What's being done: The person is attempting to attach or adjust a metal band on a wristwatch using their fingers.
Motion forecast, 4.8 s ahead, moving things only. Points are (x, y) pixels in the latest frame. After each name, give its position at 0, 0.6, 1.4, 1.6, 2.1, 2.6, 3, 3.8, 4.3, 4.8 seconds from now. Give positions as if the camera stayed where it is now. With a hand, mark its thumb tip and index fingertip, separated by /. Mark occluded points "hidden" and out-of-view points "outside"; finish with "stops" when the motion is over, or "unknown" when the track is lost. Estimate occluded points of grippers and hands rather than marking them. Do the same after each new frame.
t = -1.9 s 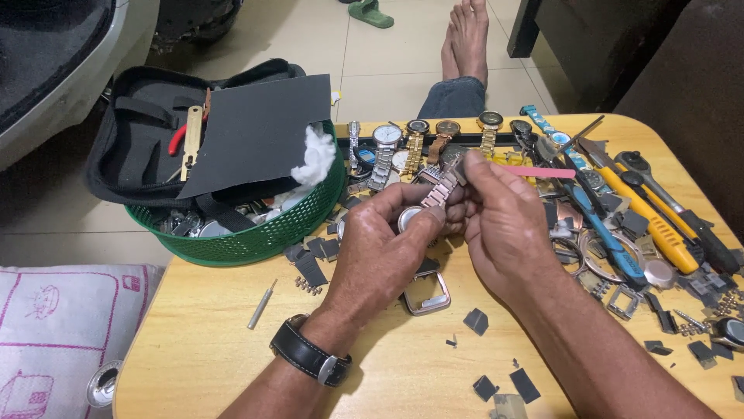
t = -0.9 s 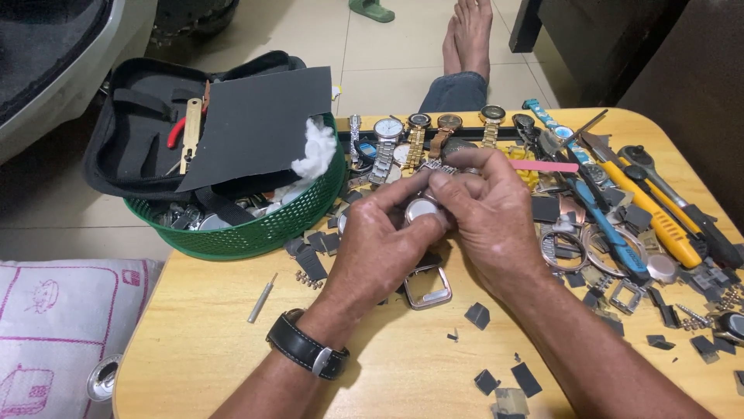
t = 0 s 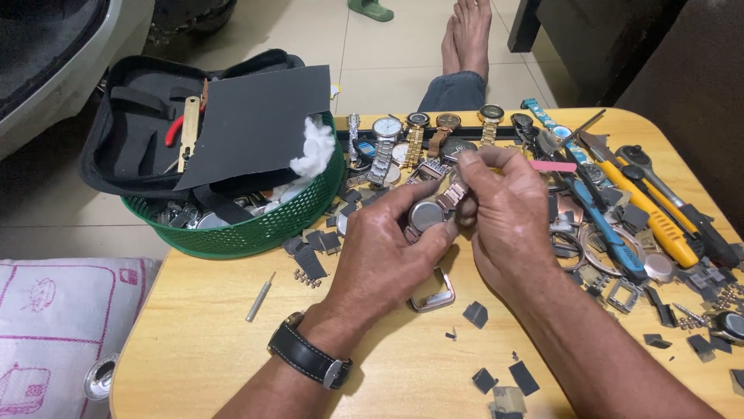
rose-gold metal-band wristwatch: (430, 213) (420, 214) (416, 207) (414, 209) (415, 211) (414, 209) (422, 212) stops
right hand: (464, 156)/(475, 152) (437, 169)/(456, 152) (430, 169)/(444, 166) (417, 177)/(437, 163) (424, 177)/(439, 157) (431, 168)/(436, 162) (429, 176)/(439, 164) (423, 181)/(435, 164) (446, 165)/(460, 153) (472, 150)/(468, 156)

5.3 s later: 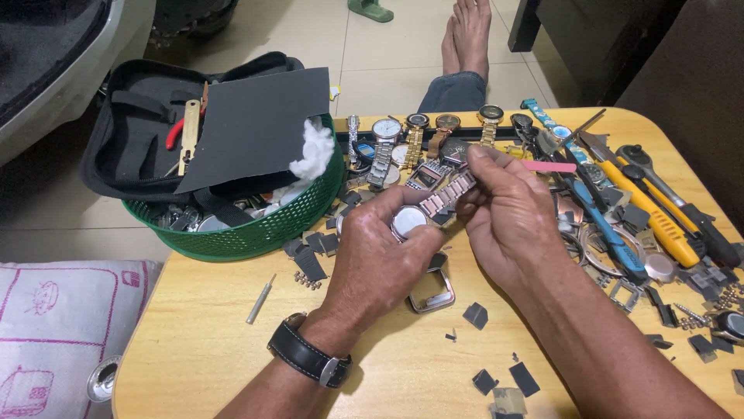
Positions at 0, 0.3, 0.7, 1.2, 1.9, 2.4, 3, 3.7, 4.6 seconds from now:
rose-gold metal-band wristwatch: (416, 218) (415, 215) (398, 204) (408, 209) (399, 205) (410, 207) stops
small dark sandpaper piece: (467, 161) (464, 162) (445, 163) (419, 187) (407, 193) (426, 184) hidden hidden hidden
left hand: (423, 238)/(435, 202) (421, 234)/(432, 200) (415, 221)/(415, 181) (426, 226)/(426, 190) (419, 210)/(407, 176) (435, 221)/(428, 182) (413, 200)/(434, 188) (424, 220)/(433, 181) (419, 219)/(422, 173)
right hand: (477, 146)/(479, 151) (473, 149)/(478, 153) (456, 154)/(462, 154) (425, 175)/(432, 172) (403, 209)/(407, 177) (446, 180)/(434, 180) (428, 185)/(436, 175) (439, 180)/(449, 161) (437, 179)/(455, 155)

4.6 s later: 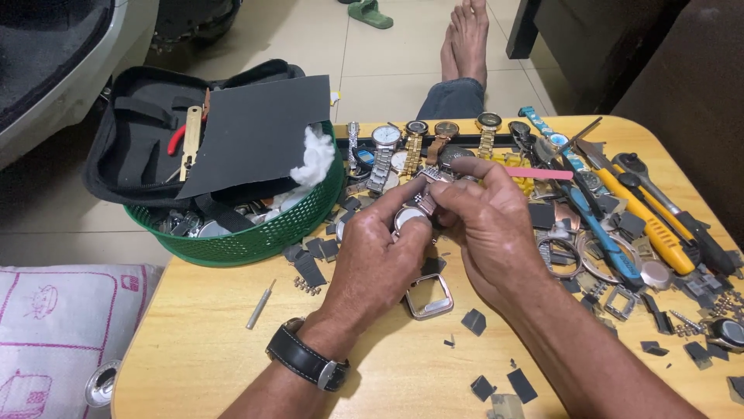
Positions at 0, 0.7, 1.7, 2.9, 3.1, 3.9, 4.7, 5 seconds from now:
left hand: (419, 225)/(421, 179) (412, 230)/(428, 188) (412, 239)/(435, 205) (421, 228)/(429, 194) (417, 221)/(420, 188) (415, 233)/(422, 188) (422, 234)/(434, 181) (425, 236)/(432, 189)
right hand: (437, 185)/(454, 161) (453, 173)/(460, 159) (469, 163)/(476, 158) (430, 188)/(442, 174) (418, 198)/(433, 172) (434, 187)/(446, 172) (439, 186)/(441, 176) (436, 192)/(437, 183)

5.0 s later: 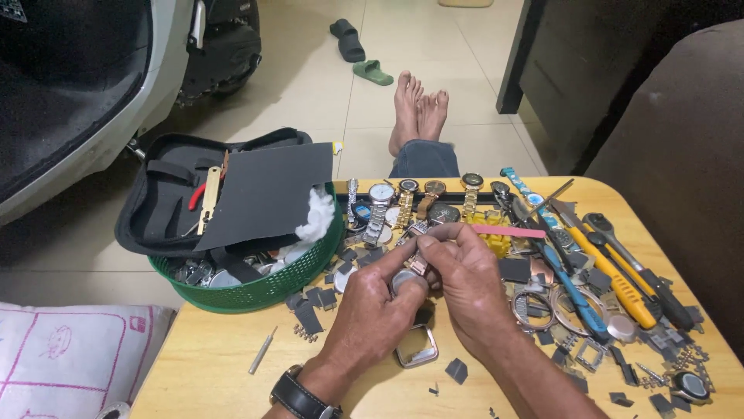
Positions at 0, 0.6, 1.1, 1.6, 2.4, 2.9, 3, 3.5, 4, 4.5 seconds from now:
left hand: (414, 286)/(421, 242) (412, 281)/(415, 237) (409, 275)/(419, 247) (409, 279)/(426, 263) (413, 281)/(412, 232) (412, 286)/(397, 221) (416, 286)/(400, 222) (416, 287)/(404, 227) (412, 284)/(414, 230) (411, 280)/(412, 229)
right hand: (424, 245)/(425, 236) (435, 233)/(438, 216) (431, 233)/(432, 219) (449, 225)/(444, 216) (402, 246)/(416, 222) (410, 242)/(422, 223) (417, 235)/(428, 224) (422, 233)/(433, 216) (407, 246)/(420, 215) (409, 243)/(424, 215)

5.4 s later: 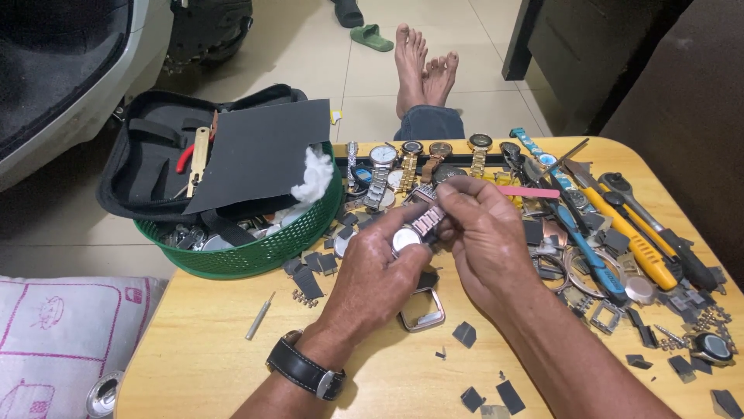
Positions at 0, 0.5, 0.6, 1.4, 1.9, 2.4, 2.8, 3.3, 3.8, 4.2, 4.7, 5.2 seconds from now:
rose-gold metal-band wristwatch: (410, 236) (408, 235) (407, 236) (393, 228) (402, 237) (401, 238) (410, 237) (404, 237) (402, 229) (408, 222) stops
small dark sandpaper piece: (438, 197) (443, 195) (438, 204) hidden hidden hidden hidden hidden hidden hidden hidden (419, 194)
left hand: (416, 257)/(424, 207) (416, 255)/(427, 219) (416, 255)/(425, 219) (406, 239)/(414, 210) (417, 247)/(426, 207) (419, 250)/(422, 206) (423, 255)/(427, 211) (417, 252)/(419, 207) (416, 237)/(415, 210) (401, 230)/(410, 186) (407, 237)/(416, 209) (429, 243)/(418, 205)
right hand: (446, 186)/(452, 178) (451, 183)/(453, 179) (448, 184)/(451, 180) (446, 184)/(450, 181) (410, 202)/(425, 189) (410, 209)/(424, 186) (432, 193)/(438, 185) (421, 198)/(433, 181) (443, 182)/(448, 181) (419, 199)/(421, 191) (416, 200)/(430, 190) (430, 197)/(428, 197)

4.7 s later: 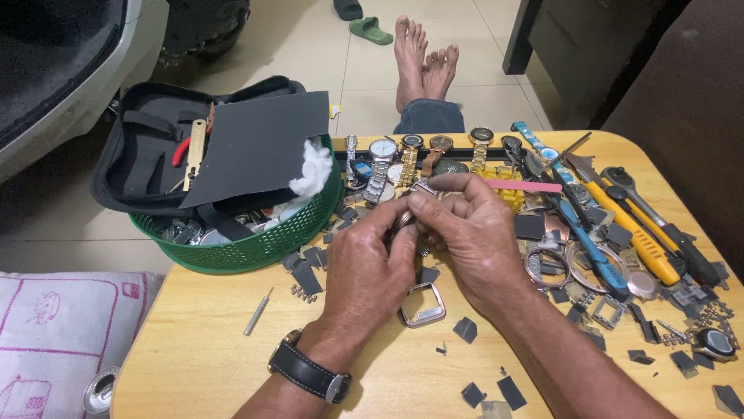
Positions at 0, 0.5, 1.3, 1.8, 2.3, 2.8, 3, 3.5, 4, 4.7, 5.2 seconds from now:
left hand: (407, 232)/(416, 204) (429, 238)/(418, 199) (402, 219)/(407, 214) (413, 227)/(418, 206) (416, 232)/(418, 191) (413, 235)/(409, 192) (416, 233)/(412, 190) (422, 234)/(427, 217) (419, 231)/(423, 212) (413, 231)/(417, 210) (419, 239)/(425, 221)
right hand: (415, 195)/(430, 185) (430, 192)/(428, 191) (439, 186)/(433, 171) (424, 193)/(425, 195) (417, 203)/(428, 179) (425, 199)/(437, 175) (420, 202)/(429, 172) (421, 200)/(433, 170) (418, 206)/(437, 179) (419, 205)/(427, 180) (436, 189)/(444, 178)

